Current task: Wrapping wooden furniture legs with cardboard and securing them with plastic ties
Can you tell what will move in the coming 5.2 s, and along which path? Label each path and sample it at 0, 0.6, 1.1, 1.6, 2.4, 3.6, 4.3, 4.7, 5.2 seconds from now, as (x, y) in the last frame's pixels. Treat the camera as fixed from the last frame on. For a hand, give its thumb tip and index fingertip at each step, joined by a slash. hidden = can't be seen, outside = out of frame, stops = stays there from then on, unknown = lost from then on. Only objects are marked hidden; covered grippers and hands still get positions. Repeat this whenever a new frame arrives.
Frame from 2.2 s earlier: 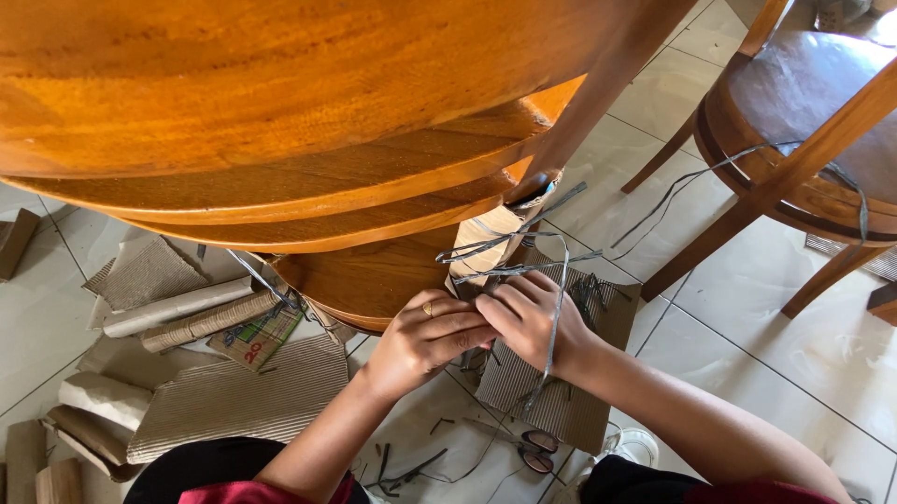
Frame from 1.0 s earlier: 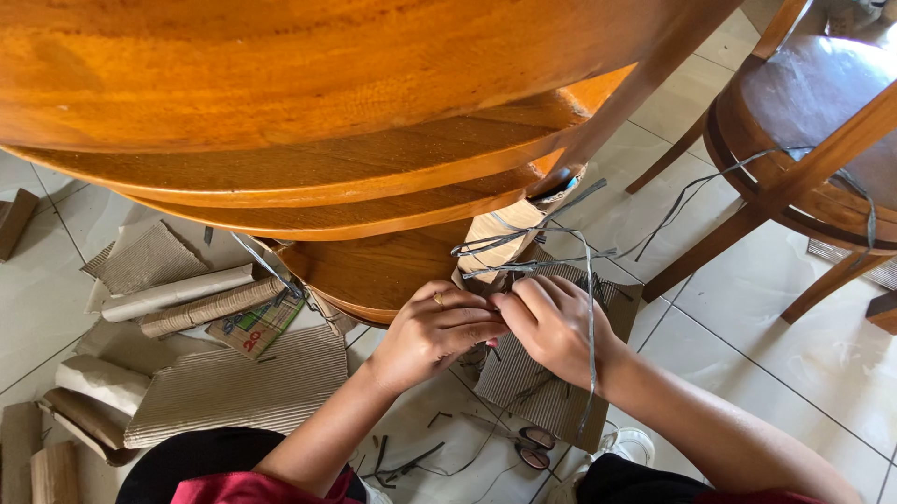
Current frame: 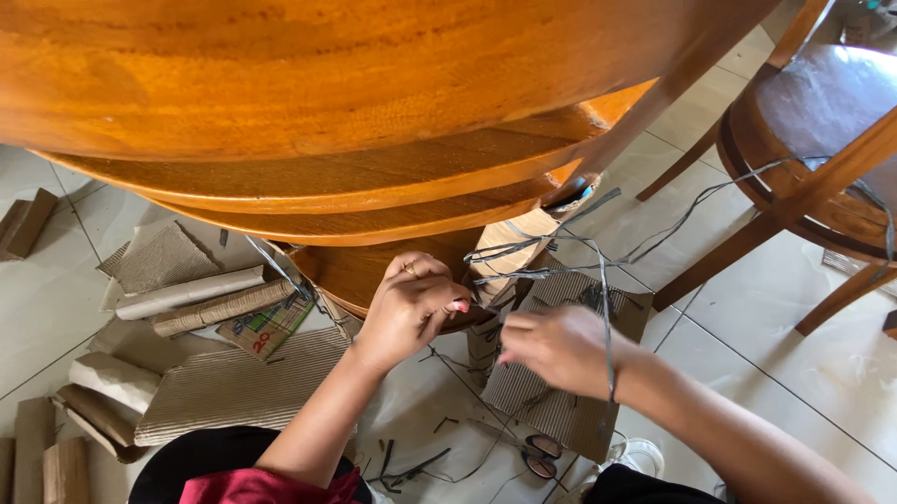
grey plastic tie: (484, 311) (483, 291) (493, 285) (506, 291) (502, 301) (506, 298) stops
left hand: (461, 302)/(458, 305) (435, 264)/(436, 246) (483, 290)/(477, 283) (490, 299)/(493, 306) (497, 299)/(490, 301) (498, 300)/(496, 298) stops
right hand: (507, 344)/(511, 345) (528, 289)/(513, 275) (529, 290)/(515, 276) (533, 288)/(519, 284) (465, 359)/(483, 358) (512, 303)/(513, 295) (516, 302)/(516, 296) (512, 298)/(512, 300) (512, 306)/(512, 305)

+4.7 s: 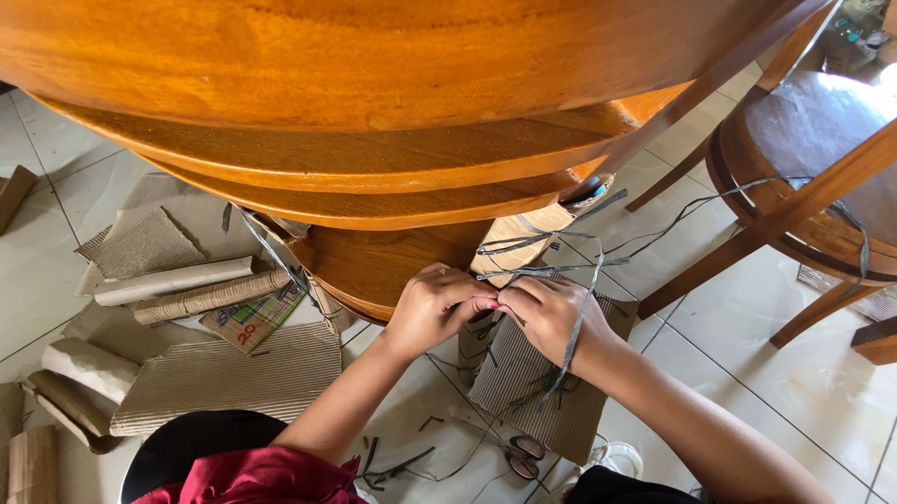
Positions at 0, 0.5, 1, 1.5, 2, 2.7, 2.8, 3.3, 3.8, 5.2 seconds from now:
grey plastic tie: (499, 295) (499, 295) (498, 294) (500, 296) (500, 295) (475, 306) (474, 307) (483, 289) (499, 296) (495, 293)
left hand: (493, 299)/(492, 298) (492, 298)/(494, 298) (490, 298)/(492, 297) (492, 300)/(493, 299) (489, 300)/(496, 300) (491, 311)/(489, 301) (490, 310)/(484, 305) (489, 310)/(480, 314) (486, 302)/(484, 306) (486, 296)/(478, 301)
right hand: (506, 298)/(506, 300) (506, 306)/(506, 304) (503, 309)/(506, 308) (500, 312)/(511, 312) (491, 313)/(506, 315) (483, 316)/(475, 305) (484, 315)/(471, 299) (487, 311)/(484, 294) (510, 301)/(522, 303) (503, 299)/(496, 303)

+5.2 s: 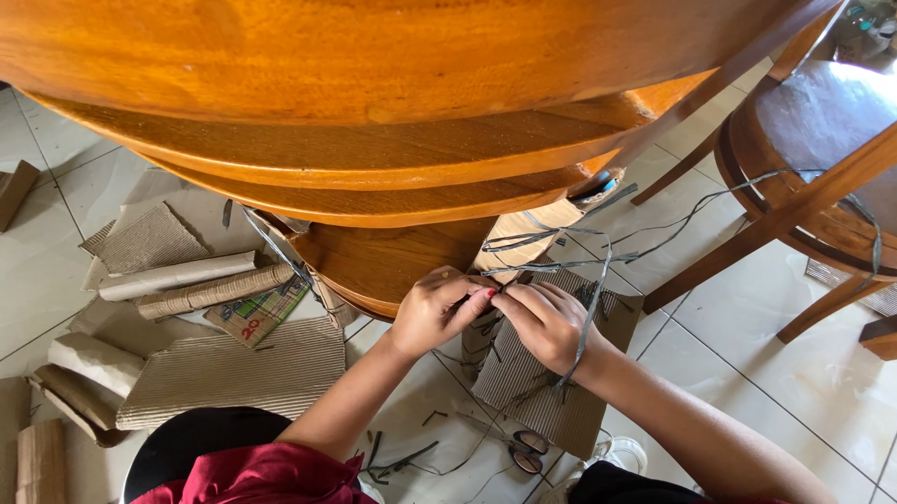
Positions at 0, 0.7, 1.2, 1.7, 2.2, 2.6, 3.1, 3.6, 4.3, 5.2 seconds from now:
left hand: (488, 292)/(480, 297) (486, 300)/(487, 280) (485, 302)/(481, 276) (485, 299)/(483, 283) (486, 294)/(484, 284) (487, 292)/(482, 284) (491, 299)/(488, 288) (482, 300)/(476, 283) (453, 287)/(449, 268) (449, 291)/(452, 273)
right hand: (505, 295)/(497, 298) (499, 292)/(498, 290) (502, 291)/(500, 292) (501, 290)/(499, 291) (501, 291)/(500, 290) (499, 295)/(498, 293) (495, 297)/(498, 291) (516, 293)/(515, 295) (589, 290)/(589, 298) (608, 260)/(615, 218)

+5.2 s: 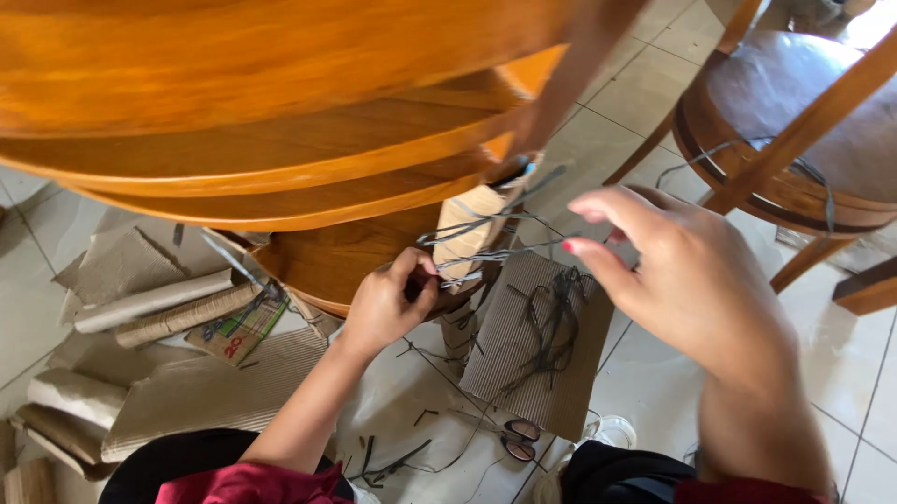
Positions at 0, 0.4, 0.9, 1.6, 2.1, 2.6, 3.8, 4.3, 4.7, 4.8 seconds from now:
wooden chair with round seat: (357, 179) (366, 169) (337, 165) (403, 174) (454, 197) (426, 207) (393, 218) (413, 215) (434, 211) (432, 212)
grey plastic tie: (457, 280) (436, 299) stops
left hand: (428, 289)/(429, 270) (346, 352)/(334, 352) (339, 293)/(307, 296) (358, 286)/(341, 291) (364, 275)/(353, 284) (350, 281)/(336, 283) (379, 335)/(295, 289) (361, 321)/(314, 277) (324, 270)/(300, 246) (315, 263)/(299, 243)
right hand: (576, 249)/(580, 207) (468, 265)/(472, 220) (431, 254)/(438, 224) (454, 266)/(470, 244) (450, 289)/(488, 252) (387, 281)/(430, 243) (508, 238)/(520, 232) (516, 254)/(541, 262) (485, 291)/(527, 307) (472, 299)/(513, 311)

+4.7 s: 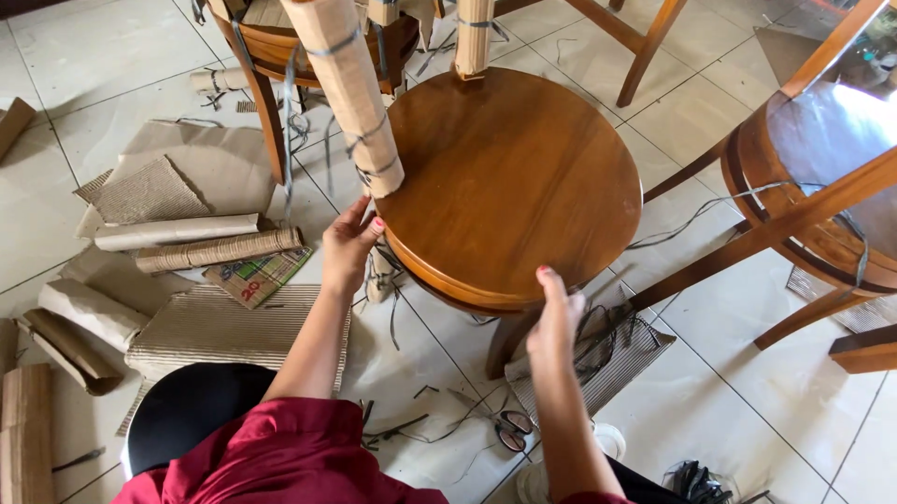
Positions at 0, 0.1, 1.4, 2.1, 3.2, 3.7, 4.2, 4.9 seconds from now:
wooden chair with round seat: (498, 179) (495, 180) (477, 183) (535, 192) hidden (514, 203) stops
rolled brown cardboard piece: (27, 437) (27, 437) (27, 437) (27, 437) (27, 437) outside outside (447, 441)
left hand: (385, 221)/(363, 195) (377, 213)/(362, 192) (410, 227)/(361, 167) (450, 370)/(448, 316) (253, 435)/(225, 432) (115, 466)/(90, 475) (103, 416)/(92, 398) (456, 384)/(466, 345)
right hand: (536, 264)/(569, 287) (523, 270)/(555, 289) (452, 293)/(479, 303) (476, 347)/(479, 338) unknown

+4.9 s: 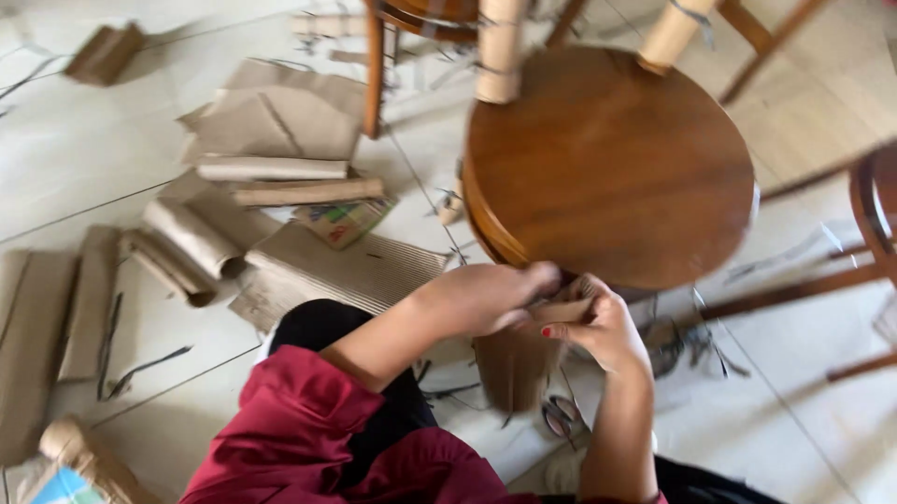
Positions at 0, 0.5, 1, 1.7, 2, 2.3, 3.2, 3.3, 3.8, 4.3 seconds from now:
rolled brown cardboard piece: (521, 350) (525, 319) (535, 308) (550, 283) (569, 290) (583, 294) (526, 297) (517, 298) (506, 314) (511, 306)
dark plastic tie strip: hidden hidden hidden (591, 351) (614, 339) (609, 359) (560, 334) (558, 335) (453, 246) (461, 269)
left hand: (521, 318)/(537, 286) (478, 298)/(476, 287) (473, 288)/(475, 257) (533, 305)/(510, 274) (523, 304)/(500, 281) (525, 306)/(501, 277) (525, 314)/(511, 276) (519, 315)/(514, 275) (490, 289)/(489, 263) (481, 275)/(489, 274)
right hand: (535, 337)/(553, 302) (559, 343)/(576, 340) (575, 309)/(587, 297) (573, 350)/(575, 345) (602, 339)/(612, 336) (602, 358)/(617, 359) (521, 306)/(520, 283) (512, 311)/(514, 285) (507, 305)/(518, 287) (522, 313)/(538, 288)

